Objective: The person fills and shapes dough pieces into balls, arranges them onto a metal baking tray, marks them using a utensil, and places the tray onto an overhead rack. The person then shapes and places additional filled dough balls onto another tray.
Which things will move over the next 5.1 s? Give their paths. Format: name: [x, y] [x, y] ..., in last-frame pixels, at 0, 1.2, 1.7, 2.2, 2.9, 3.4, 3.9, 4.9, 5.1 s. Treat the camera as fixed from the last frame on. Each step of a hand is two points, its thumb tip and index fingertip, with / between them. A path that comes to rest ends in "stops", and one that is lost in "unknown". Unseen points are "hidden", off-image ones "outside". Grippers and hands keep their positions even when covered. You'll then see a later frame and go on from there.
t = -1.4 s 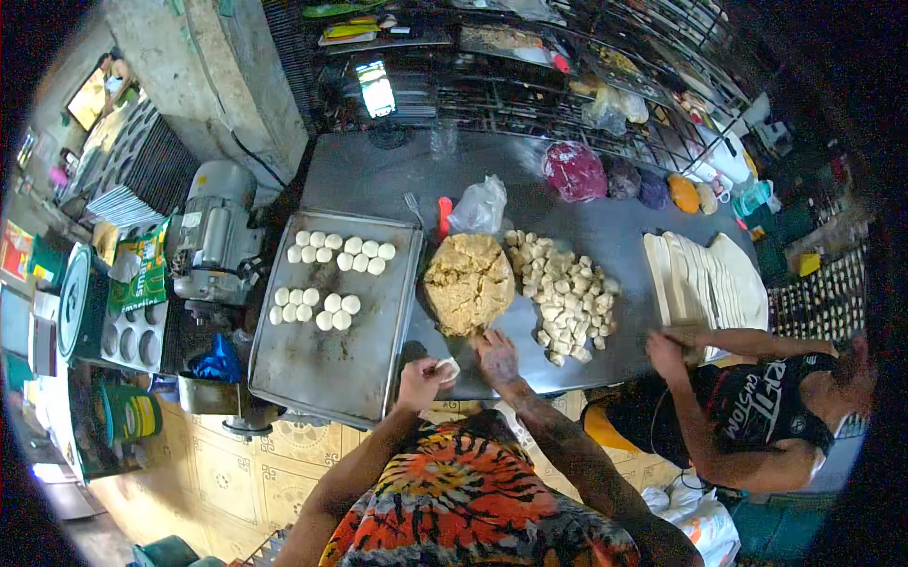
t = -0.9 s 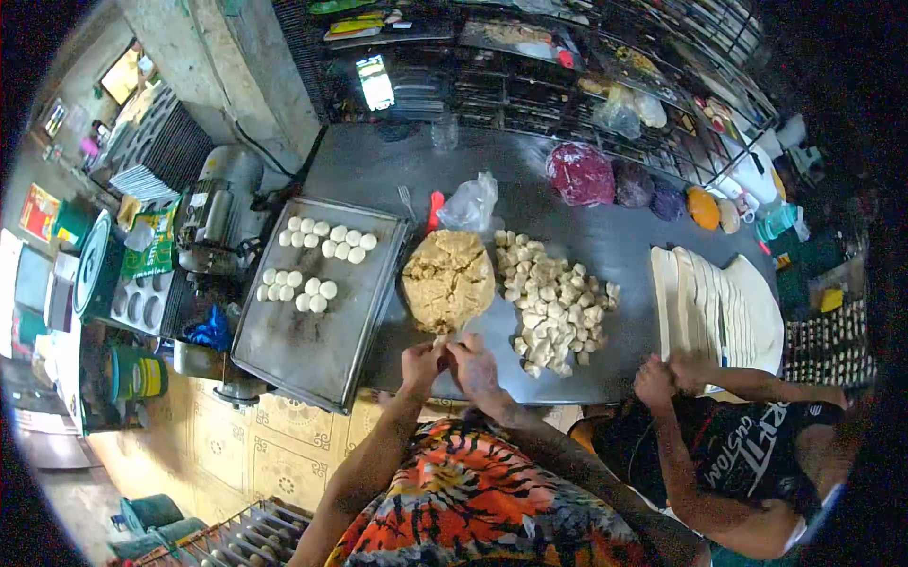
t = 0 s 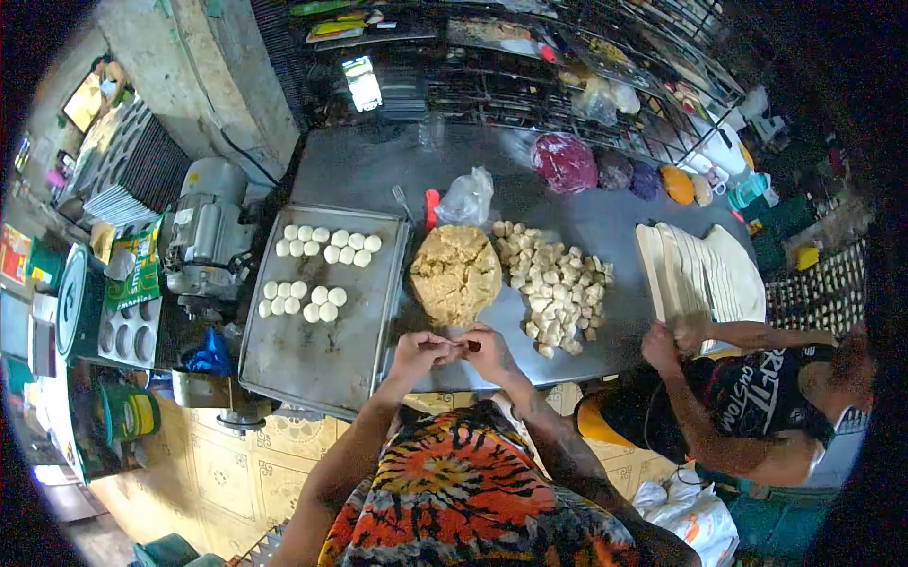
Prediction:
small white dough ball: [457, 344] [347, 296] stops
small white dough ball: hidden hidden [546, 341] [465, 353] [424, 368] [461, 350] [447, 336] [461, 336] [451, 328]
left hand: [443, 351]/[447, 345] [346, 310]/[347, 295] [358, 315]/[359, 294] [459, 360]/[457, 352] [427, 372]/[427, 371] [459, 349]/[462, 354] [444, 343]/[443, 342] [473, 343]/[466, 334] [456, 340]/[451, 326]
right hand: [459, 352]/[457, 335] [410, 341]/[401, 325] [539, 349]/[538, 335] [483, 353]/[479, 345] [462, 332]/[462, 327] [478, 344]/[467, 340] [457, 344]/[452, 334] [465, 355]/[462, 348] [462, 331]/[458, 322]

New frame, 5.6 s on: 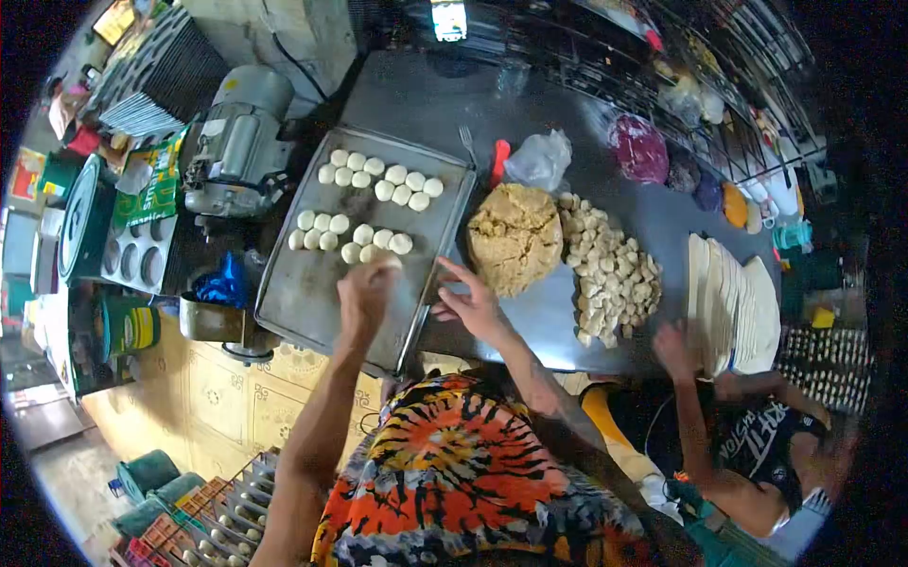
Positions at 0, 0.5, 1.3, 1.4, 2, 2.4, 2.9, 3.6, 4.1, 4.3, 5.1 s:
small white dough ball: hidden [592, 337] [455, 342] [456, 340] [477, 333] [507, 303] [491, 310] [525, 333] [506, 296] [454, 302] [305, 292]
left hand: [392, 272]/[388, 261] [397, 282]/[407, 258] [465, 347]/[464, 339] [460, 351]/[459, 344] [487, 335]/[487, 335] [507, 315]/[506, 306] [490, 315]/[486, 307] [523, 343]/[523, 337] [494, 319]/[495, 304] [445, 311]/[445, 295] [301, 305]/[295, 292]
right hand: [442, 290]/[433, 279] [588, 342]/[588, 331] [502, 298]/[506, 291] [500, 298]/[503, 292] [513, 307]/[508, 298] [522, 321]/[518, 314] [500, 319]/[497, 307] [542, 341]/[538, 329] [509, 311]/[506, 305] [470, 308]/[461, 299] [350, 310]/[332, 291]

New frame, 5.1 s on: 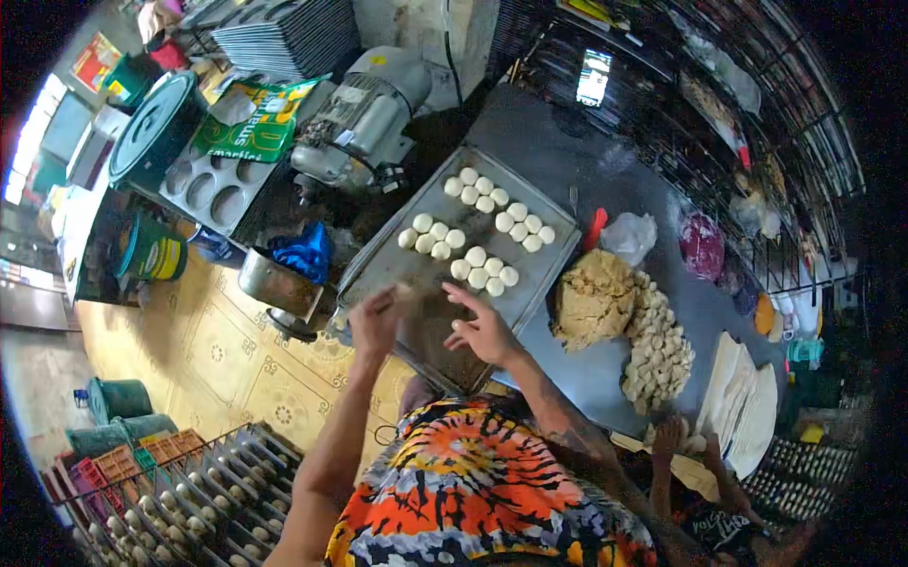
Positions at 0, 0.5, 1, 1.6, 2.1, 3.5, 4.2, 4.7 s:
small white dough ball: [403, 292] [374, 266] [385, 266] stops
small white dough ball: hidden hidden [661, 354] [613, 372] [530, 390] [578, 372] [579, 374] [563, 377]
left hand: [404, 304]/[399, 289] [397, 293]/[394, 269] [435, 301]/[424, 281] [567, 381]/[565, 377] [538, 394]/[537, 389] [584, 372]/[583, 370] [575, 379]/[575, 376] [555, 374]/[558, 368]
right hand: [461, 325]/[448, 301] [582, 356]/[581, 339] [655, 361]/[658, 350] [611, 379]/[613, 370] [569, 350]/[587, 346] [582, 378]/[582, 369] [583, 384]/[586, 373] [565, 385]/[569, 375]

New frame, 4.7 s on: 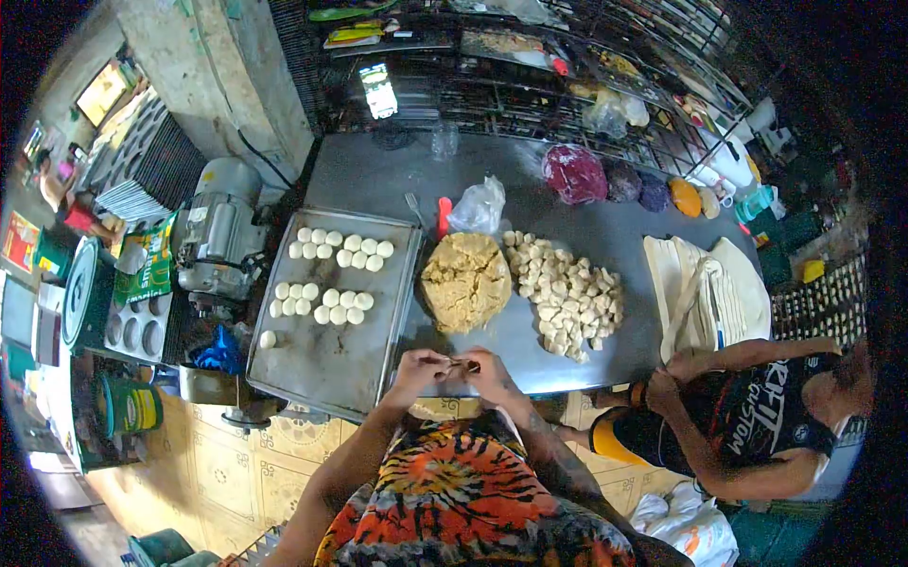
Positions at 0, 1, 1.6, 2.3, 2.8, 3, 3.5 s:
small white dough ball: [457, 366] [409, 352] [259, 354] stops
small white dough ball: hidden hidden hidden [536, 284] [427, 373] [422, 374] [437, 375]
left hand: [445, 366]/[449, 360] [405, 362]/[402, 355] [264, 367]/[257, 350] [423, 363]/[429, 348] [433, 378]/[431, 372] [426, 381]/[425, 374] [440, 378]/[439, 374]
right hand: [458, 372]/[458, 361] [421, 354]/[412, 349] [405, 365]/[396, 351] [531, 290]/[526, 283] [463, 336]/[466, 330] stops

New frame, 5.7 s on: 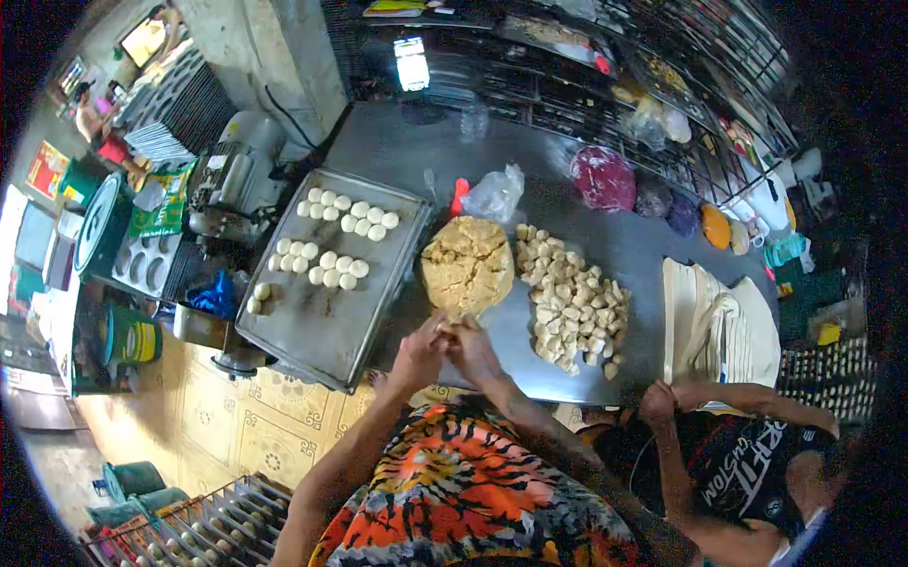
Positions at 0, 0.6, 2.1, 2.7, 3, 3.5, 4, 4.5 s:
small white dough ball: [445, 329] [265, 290] [275, 294] stops
small white dough ball: hidden hidden [412, 364] [421, 359] [437, 350] [431, 322] [439, 332] [445, 338]
left hand: [440, 339]/[444, 326] [267, 302]/[269, 289] [406, 371]/[409, 362] [425, 365]/[426, 364] [442, 350]/[445, 355] [419, 322]/[422, 324] [434, 339]/[432, 336] [443, 340]/[443, 337]
right hand: [448, 345]/[442, 331] [346, 332]/[341, 314] [448, 320]/[455, 315] [460, 329]/[458, 322] [463, 341]/[460, 330] [443, 327]/[443, 318] [443, 334]/[444, 330] [453, 344]/[452, 333]

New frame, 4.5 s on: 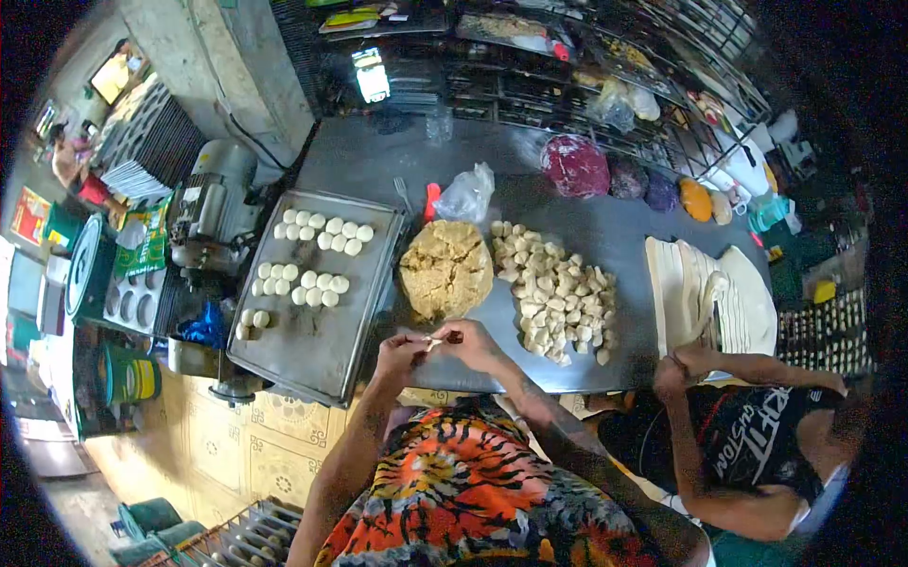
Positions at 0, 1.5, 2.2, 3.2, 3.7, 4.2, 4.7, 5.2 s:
small white dough ball: [431, 343] [256, 336] stops
left hand: [428, 346]/[428, 343] [252, 348]/[249, 336] [227, 354]/[223, 346] [297, 437]/[296, 432] [310, 452]/[309, 449] [323, 464]/[326, 461] [327, 473]/[331, 471] [335, 475]/[338, 472]
right hand: [439, 349]/[437, 338] [310, 356]/[305, 343] [390, 144]/[393, 118] [379, 71]/[385, 70] [385, 76]/[388, 72] [385, 79]/[390, 74] [383, 83]/[391, 70] [374, 88]/[391, 69]

